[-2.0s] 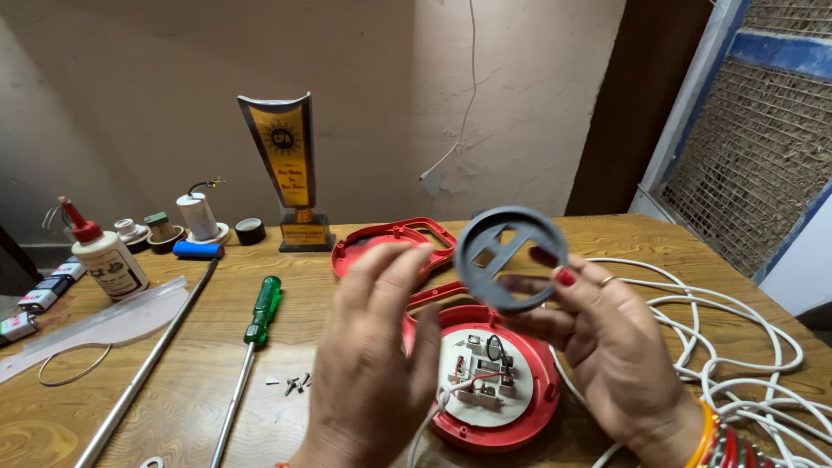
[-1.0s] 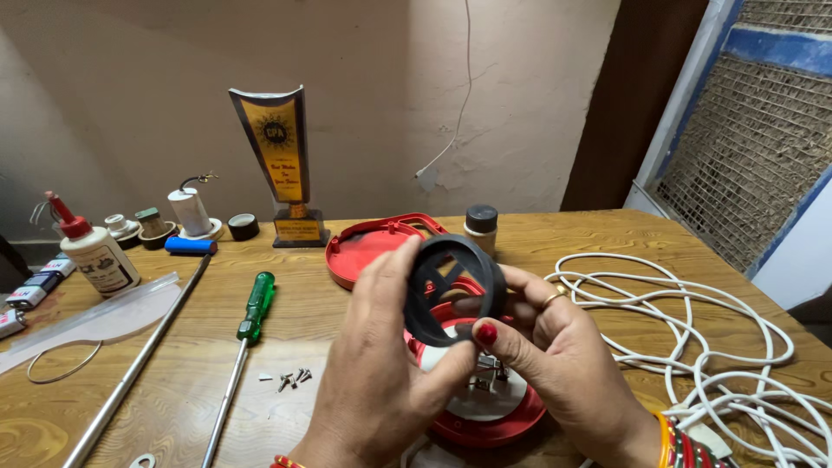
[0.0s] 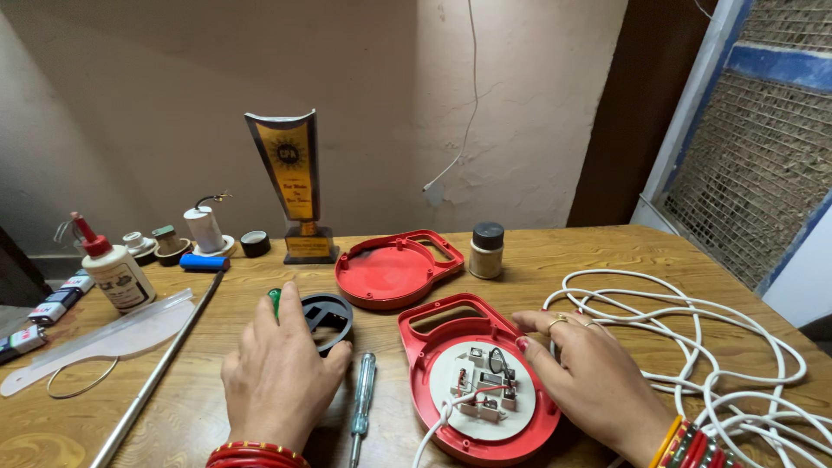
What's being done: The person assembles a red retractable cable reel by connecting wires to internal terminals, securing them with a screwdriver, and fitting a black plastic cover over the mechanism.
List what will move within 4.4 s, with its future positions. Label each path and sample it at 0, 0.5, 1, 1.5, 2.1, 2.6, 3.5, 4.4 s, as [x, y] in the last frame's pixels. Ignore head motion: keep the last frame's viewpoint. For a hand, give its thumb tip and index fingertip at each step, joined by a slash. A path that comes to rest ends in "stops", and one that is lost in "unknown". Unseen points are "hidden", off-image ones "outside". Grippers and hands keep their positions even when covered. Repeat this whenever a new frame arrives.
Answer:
red reel housing with white terminal plate: [477, 382] [482, 382] [479, 380] [480, 378] [481, 377] [476, 376] [474, 394] [466, 366]
left hand: [343, 343]/[282, 275] [418, 350]/[389, 353] [431, 347]/[405, 341] [432, 363]/[388, 341] [457, 447]/[415, 326] [444, 444]/[397, 332] [387, 388]/[372, 337] [400, 386]/[385, 334]
right hand: [525, 342]/[525, 317] [531, 336]/[524, 322] [532, 330]/[550, 346] [548, 324]/[552, 308] [539, 329]/[538, 319] [523, 322]/[520, 290] [535, 334]/[542, 321] [557, 354]/[564, 329]

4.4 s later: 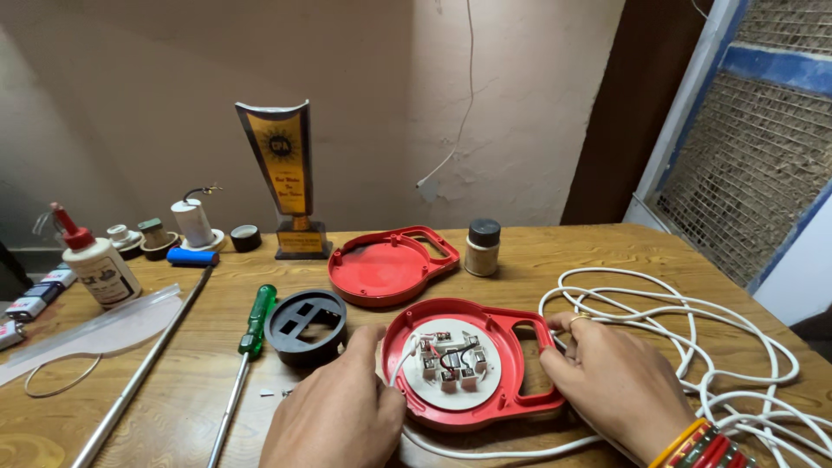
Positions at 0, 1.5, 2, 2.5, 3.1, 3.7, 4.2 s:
long white power cable: [694, 351] [692, 353] [679, 351] [670, 354] [665, 350] stops
left hand: [393, 385]/[379, 331] [386, 337]/[386, 300] [387, 323]/[384, 316] [398, 336]/[390, 342] [386, 380]/[382, 370] [390, 403]/[385, 398] [393, 412]/[390, 403]
right hand: [553, 352]/[560, 326] [531, 322]/[515, 317] [512, 375]/[490, 340] [483, 443]/[437, 416] outside/[418, 450] [465, 427]/[464, 412] [454, 423]/[455, 410]

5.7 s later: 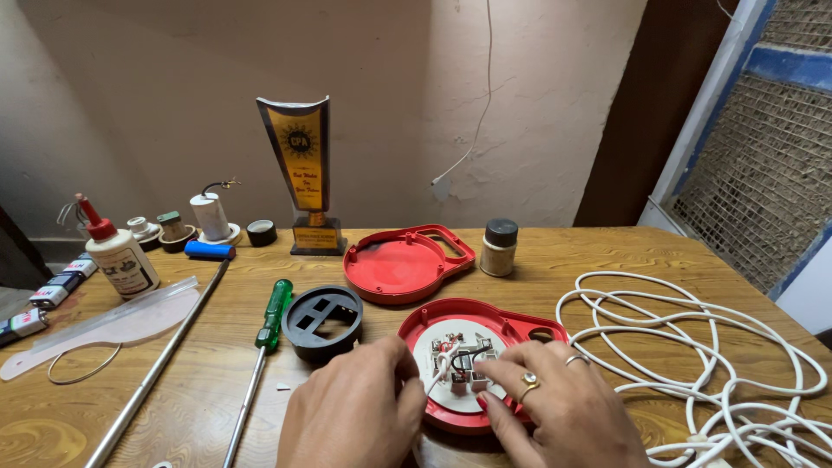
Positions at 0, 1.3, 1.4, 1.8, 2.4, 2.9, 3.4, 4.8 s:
left hand: [412, 382]/[403, 376] [434, 367]/[436, 348] [433, 368]/[435, 349] [429, 364]/[434, 345] [429, 374]/[429, 347] [433, 367]/[435, 344] [418, 369]/[434, 341] [426, 360]/[435, 346]

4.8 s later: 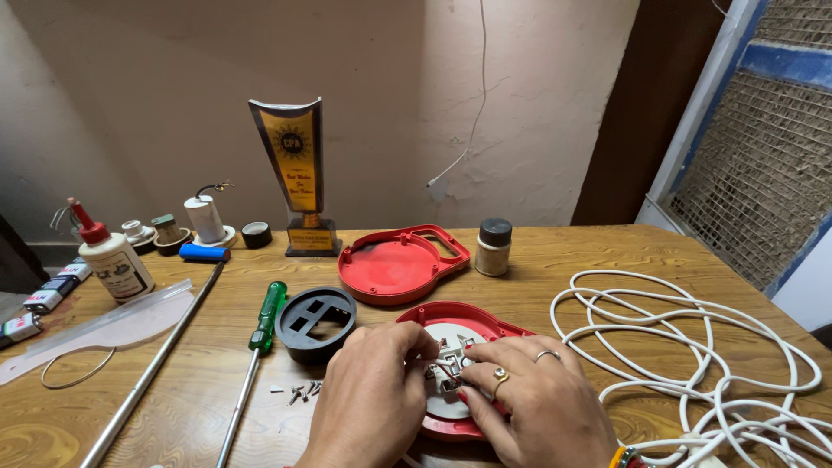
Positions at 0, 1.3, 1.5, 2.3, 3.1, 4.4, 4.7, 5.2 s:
left hand: [419, 362]/[428, 348] [406, 377]/[441, 358] [408, 375]/[441, 354] [421, 378]/[432, 344] [412, 380]/[422, 328] [412, 359]/[417, 336] [432, 380]/[422, 364] [415, 366]/[412, 338]
right hand: [470, 398]/[468, 375] [471, 398]/[469, 374] [471, 398]/[469, 375] [472, 399]/[469, 373] [475, 393]/[472, 351] [488, 387]/[478, 345] stops

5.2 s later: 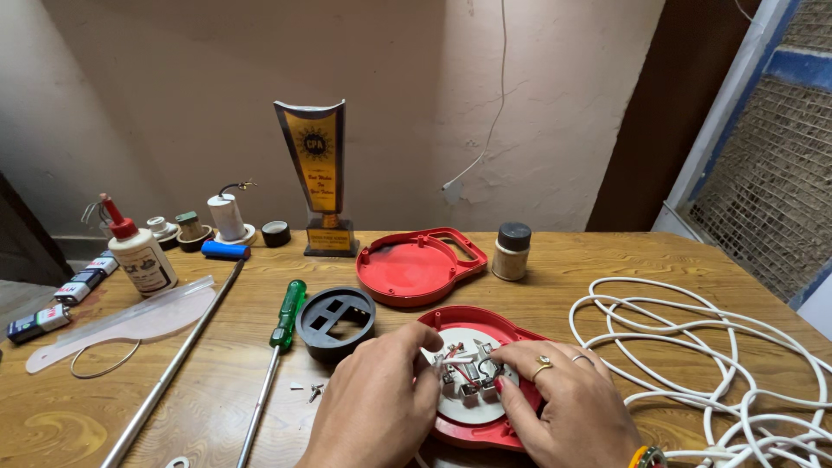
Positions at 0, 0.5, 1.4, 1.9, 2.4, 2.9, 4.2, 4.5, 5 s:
left hand: [436, 367]/[432, 339] [425, 352]/[432, 335] [440, 369]/[431, 362] [438, 366]/[431, 364] [439, 360]/[424, 363] [439, 360]/[424, 359] [410, 341]/[410, 333] [407, 331]/[405, 316] [443, 372]/[424, 347]
right hand: [505, 389]/[498, 349] [504, 390]/[496, 351] [489, 404]/[488, 347] [491, 403]/[481, 353] [476, 407]/[479, 356] stops

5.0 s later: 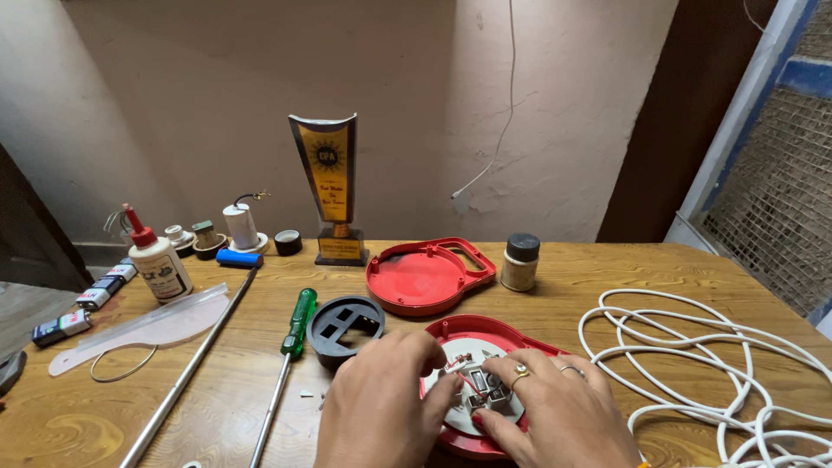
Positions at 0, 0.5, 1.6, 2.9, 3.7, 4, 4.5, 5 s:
left hand: [453, 382]/[434, 356] [443, 381]/[438, 357] [437, 388]/[455, 372] [426, 400]/[455, 371] [435, 392]/[449, 370] [452, 404]/[451, 370] [451, 399]/[456, 367] [453, 405]/[449, 377]

